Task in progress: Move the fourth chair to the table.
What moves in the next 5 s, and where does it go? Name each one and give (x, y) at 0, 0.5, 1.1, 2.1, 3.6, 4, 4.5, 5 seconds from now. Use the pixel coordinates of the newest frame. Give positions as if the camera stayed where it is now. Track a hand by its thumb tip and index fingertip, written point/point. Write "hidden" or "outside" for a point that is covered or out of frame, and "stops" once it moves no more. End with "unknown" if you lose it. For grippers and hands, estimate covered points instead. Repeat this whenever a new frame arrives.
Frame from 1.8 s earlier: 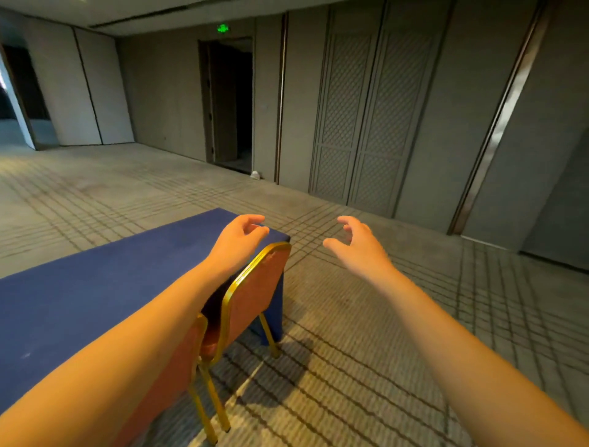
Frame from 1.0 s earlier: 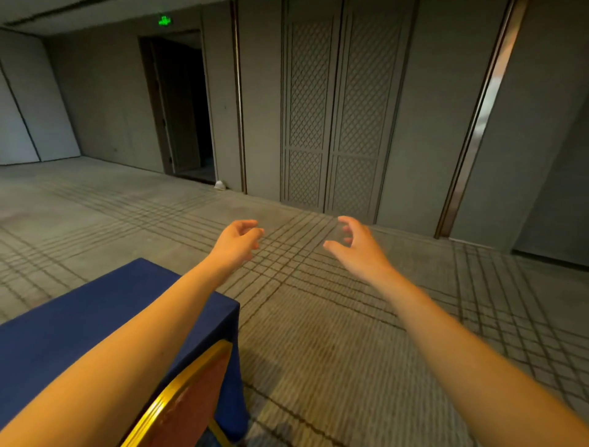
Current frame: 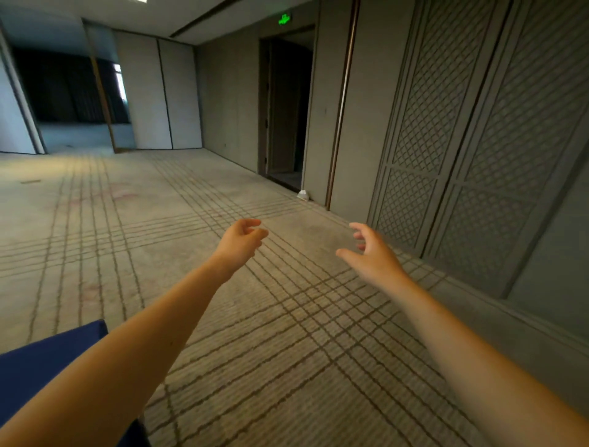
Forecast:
left hand: (265, 229)/(262, 222) (236, 183)/(233, 180) (166, 154)/(157, 150) (56, 137)/(41, 131) outside outside outside outside
right hand: (335, 246)/(346, 222) (277, 183)/(282, 173) (198, 156)/(199, 149) (87, 137)/(85, 129) outside outside outside outside

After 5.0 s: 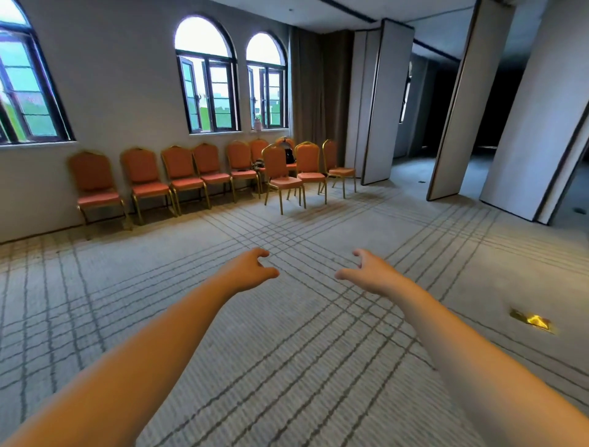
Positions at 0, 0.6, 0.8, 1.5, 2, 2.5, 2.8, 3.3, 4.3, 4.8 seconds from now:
left hand: (279, 270)/(269, 254) (307, 198)/(297, 194) (306, 179)/(298, 176) (313, 158)/(307, 156) (310, 153)/(306, 152) (308, 149)/(304, 148) (306, 145)/(303, 145) (301, 148)/(297, 147) (291, 152)/(287, 154) (285, 155)/(282, 160)
right hand: (331, 271)/(352, 251) (335, 198)/(345, 190) (332, 177)/(341, 170) (328, 153)/(333, 150) (322, 149)/(326, 146) (317, 144)/(321, 142) (316, 142)/(319, 140) (308, 145)/(310, 143) (295, 149)/(293, 148) (287, 153)/(284, 154)

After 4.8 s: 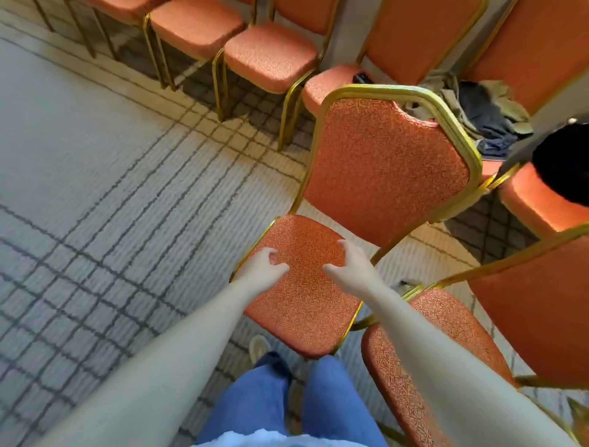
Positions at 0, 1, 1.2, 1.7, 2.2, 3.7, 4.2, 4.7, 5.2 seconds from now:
orange banquet chair with gold frame: (327, 247) (327, 247) (316, 254) (312, 257) (309, 263) (114, 352) outside outside outside
left hand: (291, 265)/(277, 252) (274, 301)/(257, 316) (266, 303)/(256, 319) (258, 306)/(260, 321) (251, 309)/(252, 326) outside outside outside outside
right hand: (324, 263)/(339, 238) (321, 246)/(324, 226) (316, 241)/(323, 222) (313, 241)/(317, 233) (308, 243)/(313, 236) (41, 322)/(108, 290) outside outside outside

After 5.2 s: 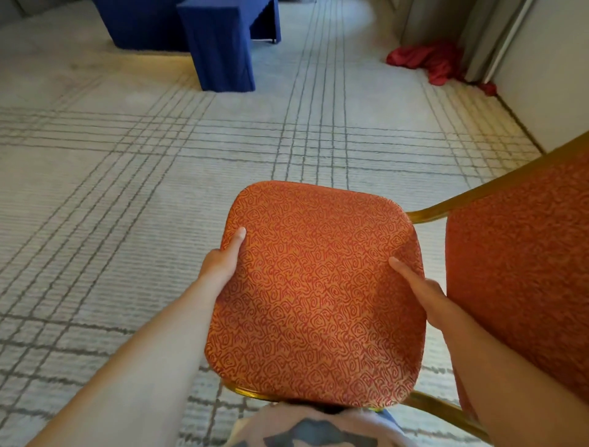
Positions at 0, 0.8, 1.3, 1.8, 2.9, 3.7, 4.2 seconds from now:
orange banquet chair with gold frame: (364, 295) (337, 146) (313, 83) (319, 53) (298, 14) outside outside
left hand: (242, 227)/(231, 257) (267, 106)/(257, 142) (259, 45)/(252, 77) (274, 29)/(266, 55) outside/(262, 17) outside/(265, 1) outside
right hand: (389, 257)/(396, 273) (350, 125)/(359, 149) (327, 64)/(335, 89) (328, 36)/(337, 57) (304, 1)/(311, 19) outside/(307, 2) outside

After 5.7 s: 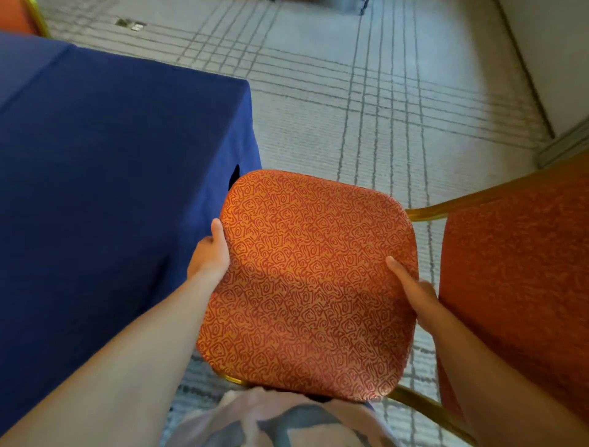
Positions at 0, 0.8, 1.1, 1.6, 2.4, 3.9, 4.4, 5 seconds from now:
orange banquet chair with gold frame: (359, 290) (337, 251) (327, 255) (324, 260) (349, 254) stops
left hand: (214, 218)/(224, 245) (247, 202)/(242, 222) (246, 215)/(240, 233) (246, 222)/(244, 236) (284, 203)/(286, 208) (405, 170)/(395, 165) (403, 207)/(390, 204) (387, 234)/(381, 236)
right hand: (386, 258)/(391, 274) (355, 227)/(358, 242) (340, 237)/(345, 247) (338, 243)/(346, 253) (334, 219)/(344, 214) (462, 178)/(459, 146) (436, 190)/(415, 166) (412, 200)/(390, 186)

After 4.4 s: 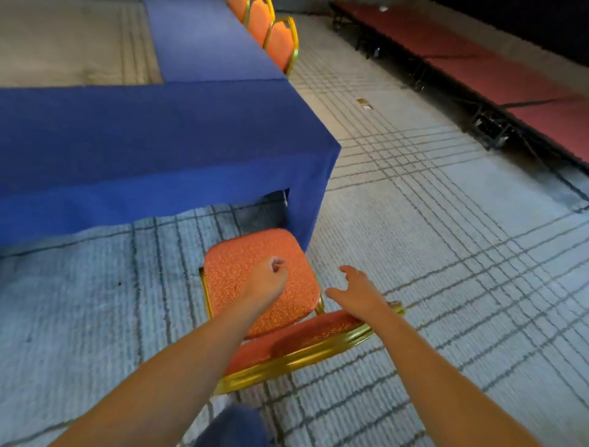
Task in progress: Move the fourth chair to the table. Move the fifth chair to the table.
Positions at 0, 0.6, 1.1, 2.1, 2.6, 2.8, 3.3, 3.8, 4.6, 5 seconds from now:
orange banquet chair with gold frame: (276, 313) (276, 313) (283, 308) (278, 305) (262, 277) (256, 255) (250, 208) (250, 203) (232, 190) (232, 190)
left hand: (283, 266)/(284, 261) (272, 289)/(271, 290) (254, 326)/(251, 335) (243, 329)/(223, 352) (221, 296)/(202, 319) (216, 270)/(198, 293) (212, 200)/(197, 218) (213, 190)/(199, 201) (163, 136)/(158, 143) outside
right hand: (325, 289)/(341, 265) (323, 294)/(330, 276) (334, 304)/(334, 299) (325, 297)/(340, 314) (307, 272)/(322, 290) (298, 250)/(311, 268) (280, 189)/(290, 201) (279, 182)/(283, 188) (190, 136)/(187, 134) (47, 150)/(30, 138)

